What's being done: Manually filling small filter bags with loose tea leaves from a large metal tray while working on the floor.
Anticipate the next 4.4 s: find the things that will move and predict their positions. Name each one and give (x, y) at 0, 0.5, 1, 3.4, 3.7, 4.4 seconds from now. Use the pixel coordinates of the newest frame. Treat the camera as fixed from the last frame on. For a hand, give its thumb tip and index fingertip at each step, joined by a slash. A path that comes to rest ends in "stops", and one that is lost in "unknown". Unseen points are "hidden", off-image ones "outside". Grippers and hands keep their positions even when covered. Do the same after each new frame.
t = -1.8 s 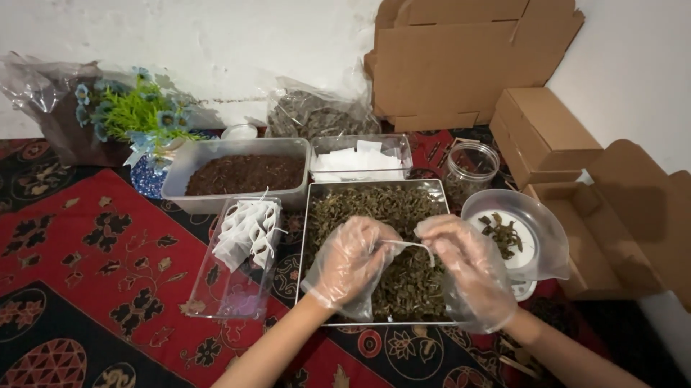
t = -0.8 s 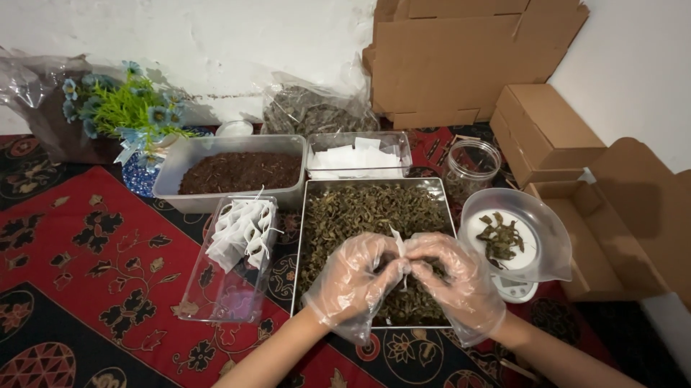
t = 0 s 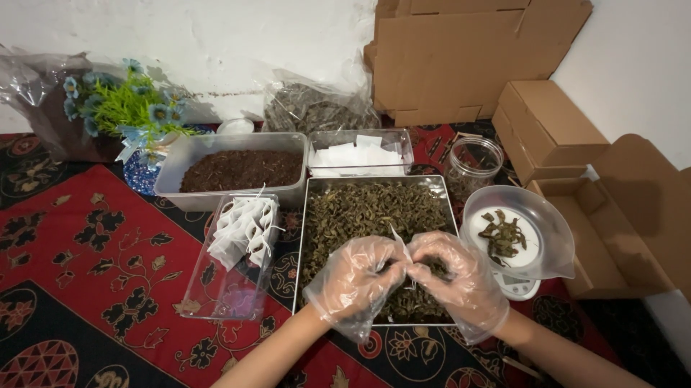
left hand: (408, 269)/(407, 274) (406, 271)/(401, 278) (403, 264)/(399, 272) (398, 281)/(402, 264) (402, 270)/(403, 260) (402, 272)/(404, 259)
right hand: (408, 273)/(414, 262) (418, 264)/(417, 253) (409, 267)/(408, 253) (489, 225)/(483, 206) (485, 231)/(472, 212) (488, 210)/(483, 210)

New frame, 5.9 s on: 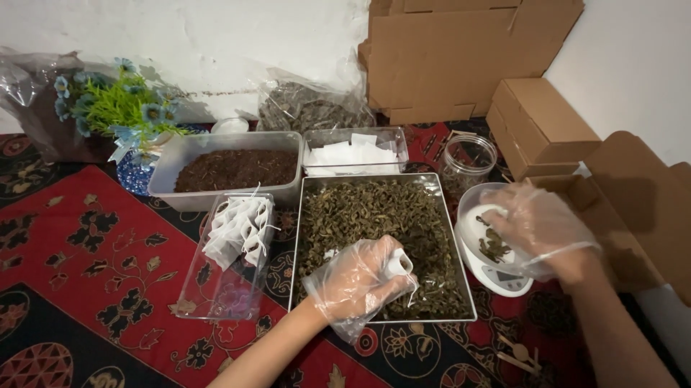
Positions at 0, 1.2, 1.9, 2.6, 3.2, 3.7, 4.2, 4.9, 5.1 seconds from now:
small white filter bag: (397, 264) (399, 265) (395, 264) (403, 267) (406, 263) (405, 263) (407, 268) (414, 266) (414, 264)
left hand: (409, 279)/(399, 261) (411, 278)/(396, 265) (411, 277)/(403, 264) (396, 260)/(398, 260) (397, 257)/(394, 263) (396, 257)/(396, 260) (402, 267)/(401, 268) (400, 260)/(398, 264) (400, 259)/(399, 262)
right hand: (492, 243)/(487, 210) (422, 263)/(417, 250) (402, 278)/(404, 271) (411, 280)/(414, 267) (429, 269)/(419, 263) (419, 267)/(423, 269) (427, 270)/(423, 265) (497, 239)/(481, 207) (493, 236)/(480, 216)

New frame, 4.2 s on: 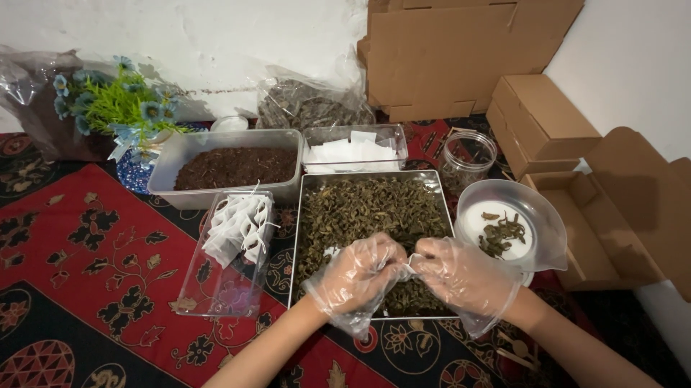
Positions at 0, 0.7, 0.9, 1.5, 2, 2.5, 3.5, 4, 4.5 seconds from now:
left hand: (402, 266)/(401, 267) (401, 259)/(398, 263) (401, 258)/(399, 261) (402, 262)/(402, 262) (404, 262)/(400, 264) (401, 263)/(397, 261) (402, 261)/(398, 260) (401, 260)/(398, 260) (398, 254)/(394, 255)
right hand: (428, 269)/(424, 264) (498, 238)/(481, 206) (494, 234)/(481, 215) (491, 221)/(486, 215) (454, 231)/(449, 233) (430, 257)/(423, 255) (428, 257)/(423, 254) (420, 262)/(418, 253) (424, 258)/(425, 251)

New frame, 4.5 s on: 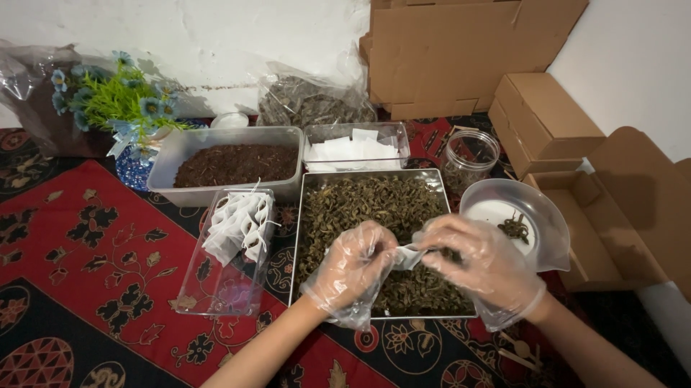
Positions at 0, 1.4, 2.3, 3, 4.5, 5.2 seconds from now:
right hand: (425, 257)/(426, 250) (502, 246)/(482, 227) (460, 238)/(456, 230) (424, 258)/(421, 244) (518, 231)/(498, 215) (510, 222)/(499, 217)

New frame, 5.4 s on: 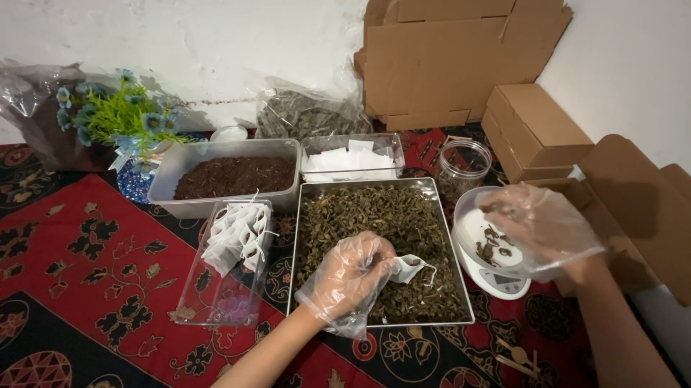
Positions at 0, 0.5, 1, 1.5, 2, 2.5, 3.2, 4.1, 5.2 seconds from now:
right hand: (496, 207)/(483, 205) (428, 266)/(419, 253) (430, 272)/(411, 260) (421, 271)/(429, 270) (424, 265)/(412, 259) (422, 264)/(415, 259) (416, 270)/(414, 268) (420, 282)/(409, 277) (418, 279)/(413, 271)

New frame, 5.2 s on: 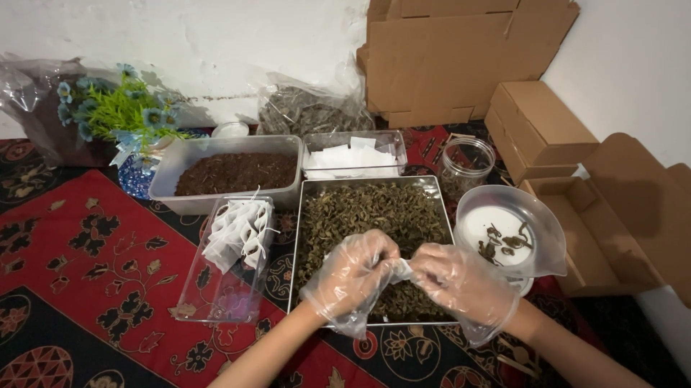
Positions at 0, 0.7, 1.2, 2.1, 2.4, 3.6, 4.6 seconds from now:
small white filter bag: (401, 271) (399, 272) (399, 262) (341, 254) (223, 264) (227, 246) (226, 254)
left hand: (396, 261)/(390, 266) (395, 261)/(391, 265) (403, 267)/(402, 262) (313, 279)/(323, 253) (233, 270)/(232, 288) (231, 312)/(225, 274) (399, 286)/(386, 225)
right hand: (420, 277)/(415, 269) (415, 276)/(413, 271) (419, 268)/(411, 259) (420, 266)/(411, 244) (415, 269)/(406, 251) (412, 278)/(404, 264) (413, 268)/(410, 229)

